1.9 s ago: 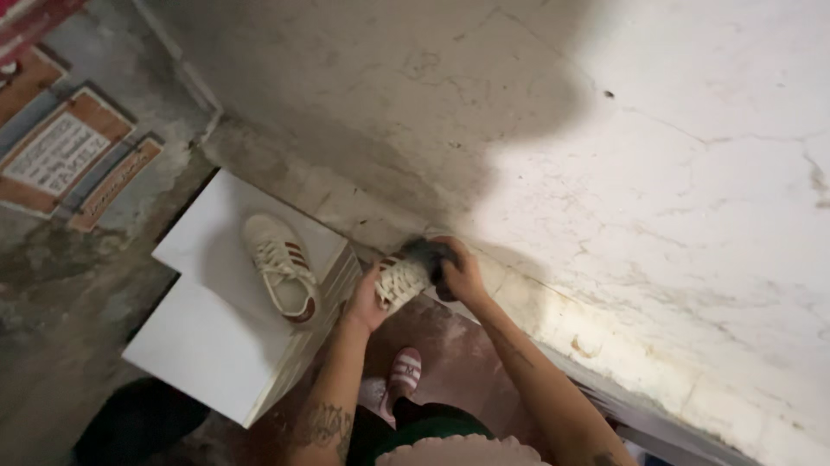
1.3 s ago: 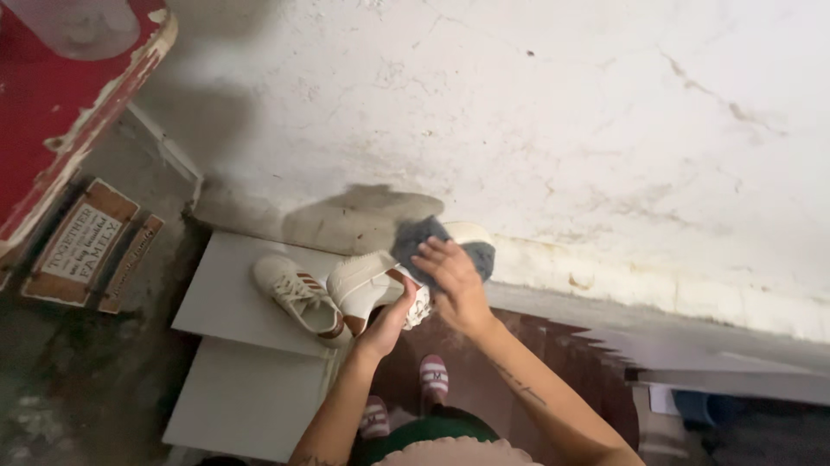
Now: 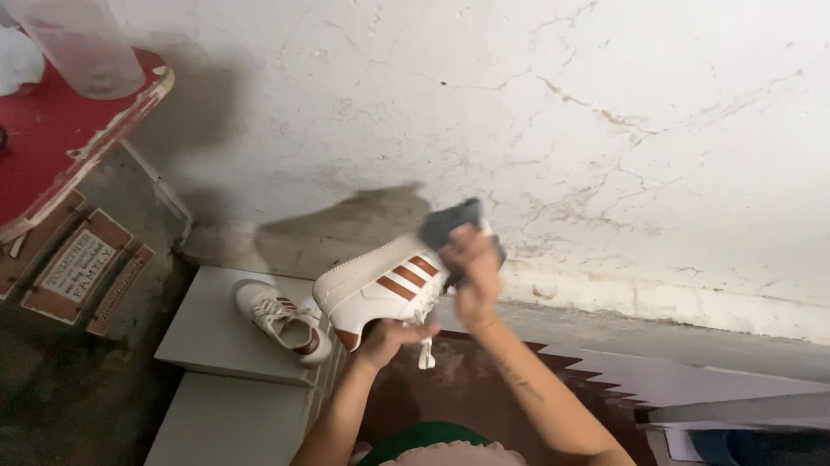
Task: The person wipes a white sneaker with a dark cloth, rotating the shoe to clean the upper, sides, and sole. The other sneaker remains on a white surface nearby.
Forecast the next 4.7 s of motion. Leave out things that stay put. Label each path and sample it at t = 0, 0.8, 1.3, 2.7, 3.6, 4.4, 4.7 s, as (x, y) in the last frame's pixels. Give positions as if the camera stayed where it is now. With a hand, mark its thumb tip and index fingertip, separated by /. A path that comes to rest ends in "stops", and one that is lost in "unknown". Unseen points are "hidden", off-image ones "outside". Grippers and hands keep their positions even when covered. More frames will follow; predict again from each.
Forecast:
white sneaker with brown stripes: (393, 282) (401, 279) (396, 281) (391, 290) (415, 287) (398, 301) (398, 290)
dark gray cloth: (455, 230) (416, 251) (452, 228) (420, 248) (479, 242) (433, 241) (442, 218)
left hand: (430, 327)/(427, 309) (370, 274)/(419, 275) (388, 292)/(419, 279) (386, 306)/(411, 288) (366, 307)/(408, 284) (376, 298)/(403, 281) (398, 305)/(418, 290)
right hand: (465, 252)/(458, 241) (445, 281)/(431, 271) (451, 266)/(441, 261) (437, 276)/(413, 264) (475, 263)/(483, 233) (419, 286)/(407, 265) (441, 244)/(429, 224)

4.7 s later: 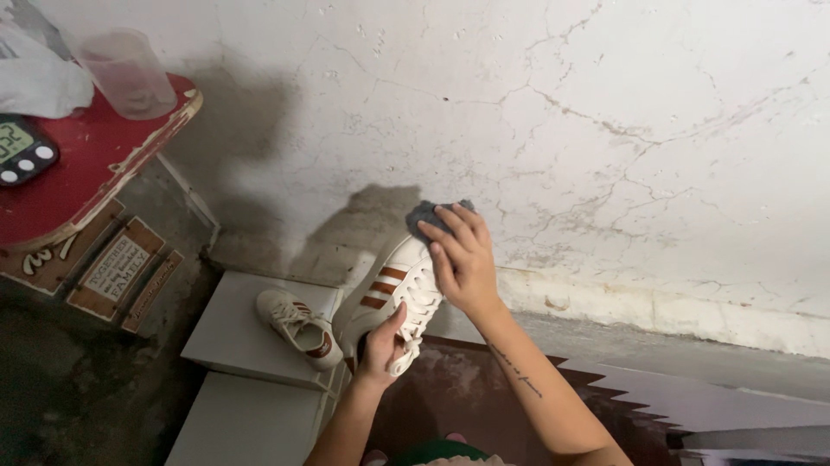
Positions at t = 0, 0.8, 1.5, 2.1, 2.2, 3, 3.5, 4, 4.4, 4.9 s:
white sneaker with brown stripes: (399, 291) (391, 279) (392, 301) (390, 300) (392, 300) (414, 277) (414, 256) (404, 241) (401, 238) (386, 251)
dark gray cloth: (434, 219) (441, 284) (435, 237) (436, 230) (457, 255) (465, 237) (465, 214) (431, 234) (426, 239) (432, 279)
left hand: (398, 306)/(419, 292) (389, 298)/(411, 290) (438, 337)/(437, 307) (430, 336)/(429, 309) (435, 339)/(431, 316) (370, 309)/(402, 278) (377, 270)/(410, 250) (367, 271)/(396, 240) (362, 269)/(400, 234) (338, 262)/(373, 241)
right hand: (433, 243)/(423, 225) (467, 254)/(463, 246) (435, 256)/(428, 253) (439, 245)/(434, 241) (459, 230)/(451, 224) (453, 274)/(462, 243) (457, 252)/(458, 213) (435, 278)/(431, 247) (431, 268)/(424, 242) (455, 273)/(440, 253)

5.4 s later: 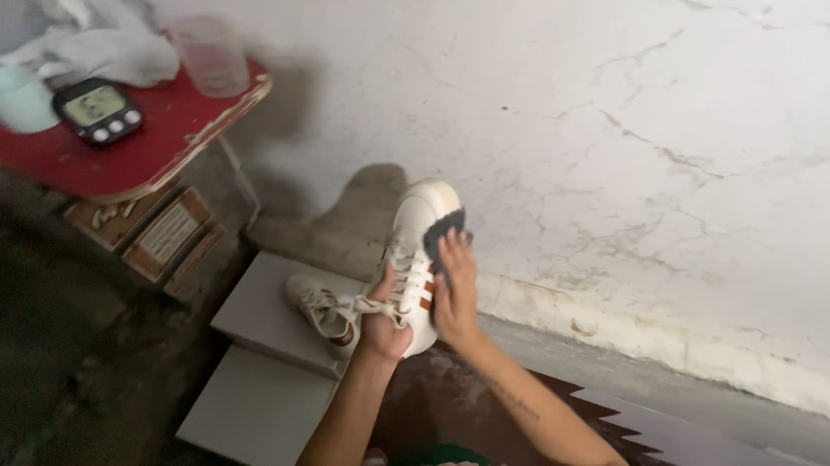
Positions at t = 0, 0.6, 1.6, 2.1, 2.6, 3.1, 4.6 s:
white sneaker with brown stripes: (415, 263) (386, 259) (378, 281) (377, 283) (386, 280) (445, 246) (519, 155)
dark gray cloth: (444, 237) (423, 216) (435, 223) (439, 230) (467, 256) (534, 266) (597, 161)
left hand: (387, 265)/(418, 248) (376, 291)/(396, 263) (428, 293)/(424, 286) (426, 296)/(417, 289) (437, 301)/(427, 278) (457, 268)/(453, 253) (516, 152)/(503, 132)
right hand: (440, 258)/(439, 224) (427, 227)/(420, 199) (442, 235)/(435, 224) (439, 226)/(431, 215) (472, 225)/(462, 215) (565, 235)/(556, 230) (582, 182)/(591, 144)

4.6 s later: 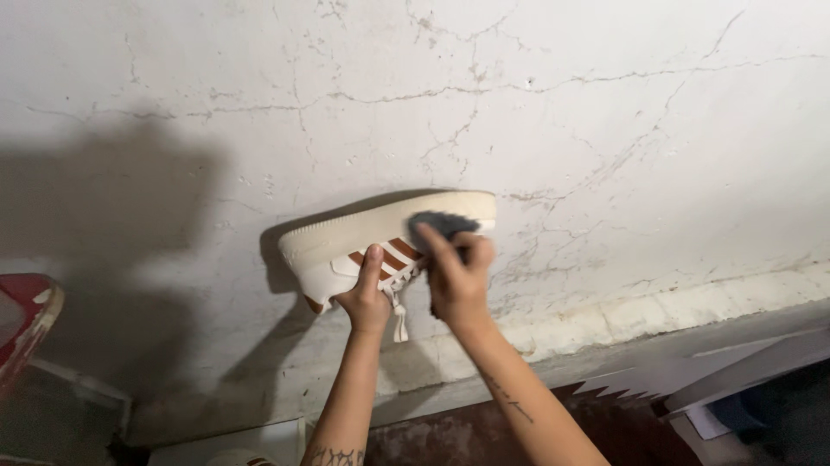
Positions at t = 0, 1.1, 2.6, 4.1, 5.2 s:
white sneaker with brown stripes: (380, 249) (401, 248) (415, 249) (395, 232) (395, 258)
dark gray cloth: (442, 234) (488, 241) (489, 279) (439, 262) (480, 218)
left hand: (375, 248)/(355, 234) (408, 254)/(371, 232) (448, 262)/(443, 236) (367, 246)/(390, 228) (363, 261)/(368, 243)
right hand: (441, 254)/(429, 226) (494, 254)/(486, 225) (527, 237)/(524, 226) (423, 269)/(420, 228) (471, 211)/(485, 203)

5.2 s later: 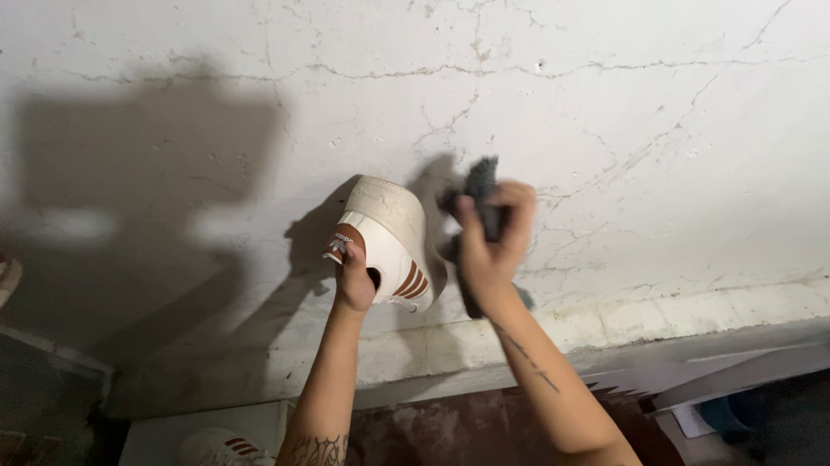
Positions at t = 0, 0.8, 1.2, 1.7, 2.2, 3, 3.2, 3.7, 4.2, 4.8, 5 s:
white sneaker with brown stripes: (386, 246) (387, 246) (390, 247) (395, 222) (374, 315) (392, 325) (386, 327) (320, 264) (301, 215) (306, 222) (299, 216)
dark gray cloth: (479, 217) (431, 265) (433, 281) (418, 285) (425, 308) (431, 346) (427, 339) (458, 242) (409, 239) (395, 254) (386, 272)
left hand: (351, 247)/(358, 226) (366, 253)/(375, 262) (372, 247)/(378, 250) (369, 227)/(391, 235) (382, 259)/(414, 260) (348, 281)/(388, 281) (353, 294)/(374, 289) (344, 287)/(373, 279) (361, 221)/(393, 218) (352, 241)/(365, 215) (363, 244)/(385, 218)
right hand: (469, 208)/(486, 201) (428, 284)/(423, 262) (439, 264)/(441, 233) (394, 305)/(396, 252) (406, 286)/(390, 246) (411, 260)/(397, 261) (422, 254)/(411, 250) (532, 198)/(509, 193) (415, 254)/(413, 213) (413, 267)/(386, 223) (391, 269)/(367, 222)

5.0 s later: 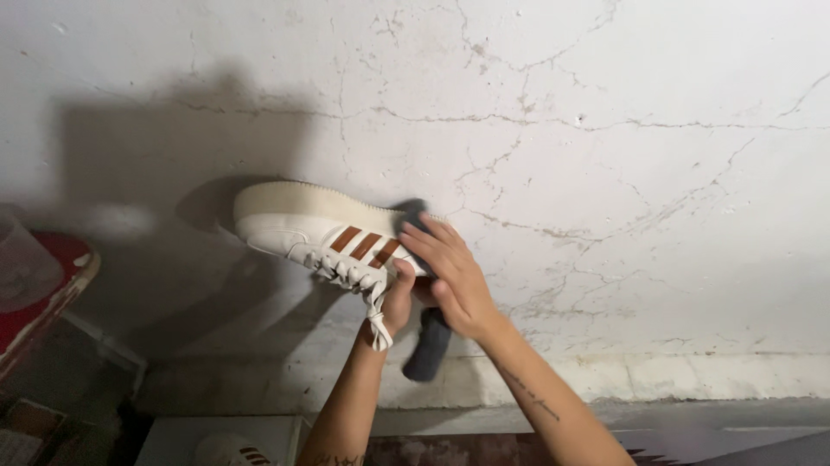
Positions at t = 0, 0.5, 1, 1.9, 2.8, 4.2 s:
white sneaker with brown stripes: (344, 236) (347, 250) (355, 264) (467, 252) (474, 220) (425, 258)
dark gray cloth: (425, 291) (446, 299) (441, 298) (486, 327) (454, 279) (428, 329)
left hand: (400, 267)/(421, 245) (411, 290)/(424, 264) (419, 288)/(429, 280) (451, 301)/(433, 258) (423, 303)/(463, 259) (386, 288)/(418, 273)
right hand: (432, 288)/(411, 243) (442, 276)/(425, 238) (462, 286)/(452, 249) (514, 271)/(520, 255) (450, 304)/(452, 254) (418, 356)/(423, 305)

